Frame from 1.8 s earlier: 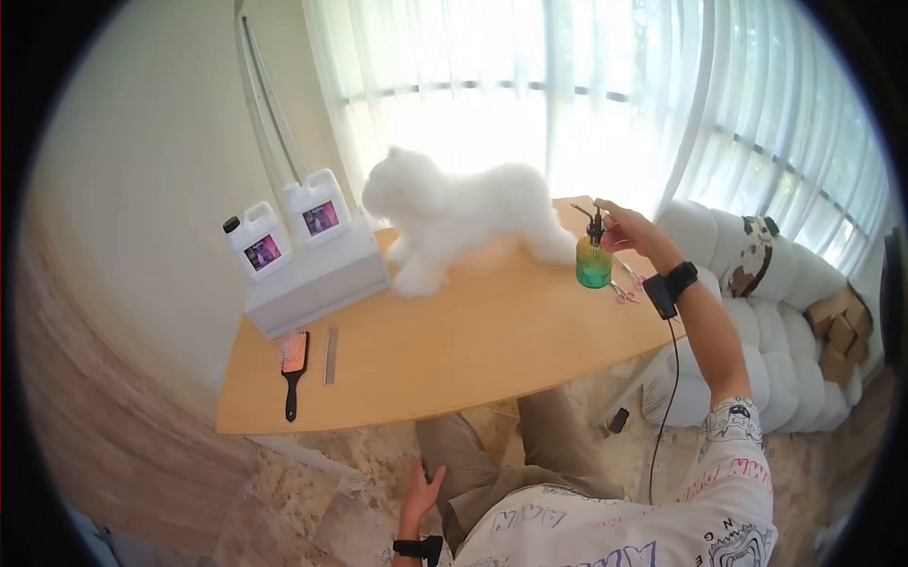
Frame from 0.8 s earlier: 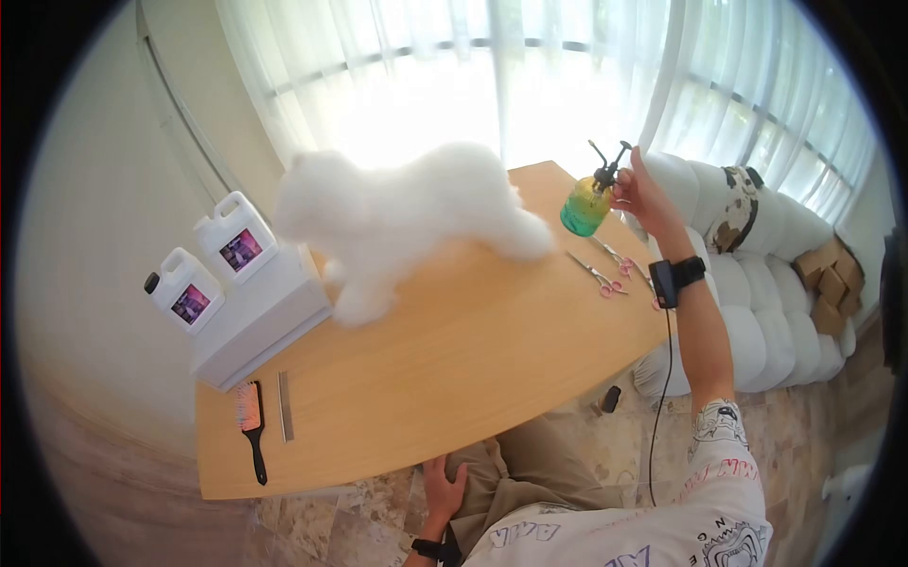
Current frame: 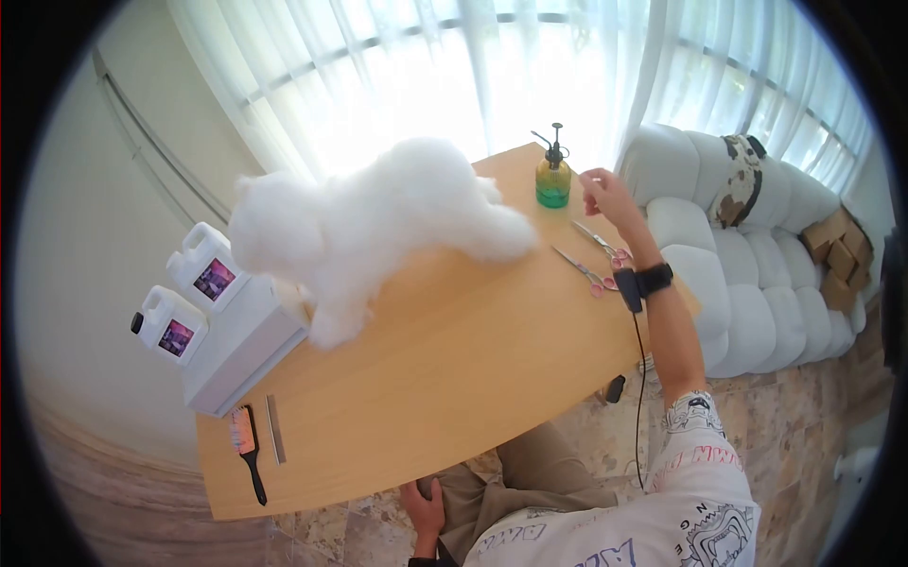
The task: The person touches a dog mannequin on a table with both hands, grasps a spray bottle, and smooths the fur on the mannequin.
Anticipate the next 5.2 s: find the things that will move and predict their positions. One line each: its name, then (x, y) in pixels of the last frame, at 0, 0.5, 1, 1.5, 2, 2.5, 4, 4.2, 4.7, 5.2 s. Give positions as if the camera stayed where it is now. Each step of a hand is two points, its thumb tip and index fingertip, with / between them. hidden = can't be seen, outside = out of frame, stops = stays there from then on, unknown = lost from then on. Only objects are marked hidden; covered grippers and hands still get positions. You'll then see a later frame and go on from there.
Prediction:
left hand: (435, 481)/(412, 468) (460, 470)/(445, 454) (454, 480)/(435, 464) (457, 481)/(436, 463) (433, 505)/(443, 477) (418, 338)/(415, 325) (428, 356)/(428, 338) (429, 353)/(416, 321) (422, 341)/(418, 321) (423, 350)/(418, 338)
right hand: (579, 175)/(579, 182) (552, 339)/(554, 330) (556, 341)/(557, 334) (557, 340)/(559, 333) (545, 316)/(544, 311) (464, 233)/(471, 190) (436, 323)/(426, 302) (433, 322)/(423, 300) (437, 307)/(429, 298) (433, 301)/(429, 295)

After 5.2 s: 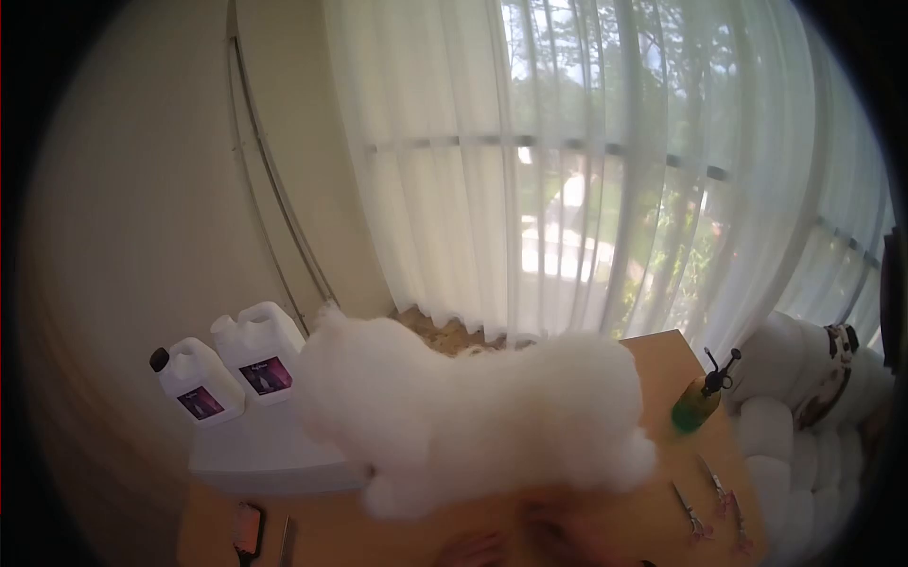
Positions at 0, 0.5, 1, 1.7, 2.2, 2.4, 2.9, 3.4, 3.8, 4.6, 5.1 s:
left hand: outside/(501, 554) (504, 566)/(500, 557) outside (492, 565)/(494, 556) unknown
right hand: (538, 529)/(534, 518) (539, 525)/(537, 517) (540, 529)/(536, 514) (539, 543)/(534, 526) (538, 527)/(531, 514) (545, 523)/(538, 513) (631, 464)/(635, 435) (637, 449)/(645, 419) (652, 427)/(652, 398) outside outside

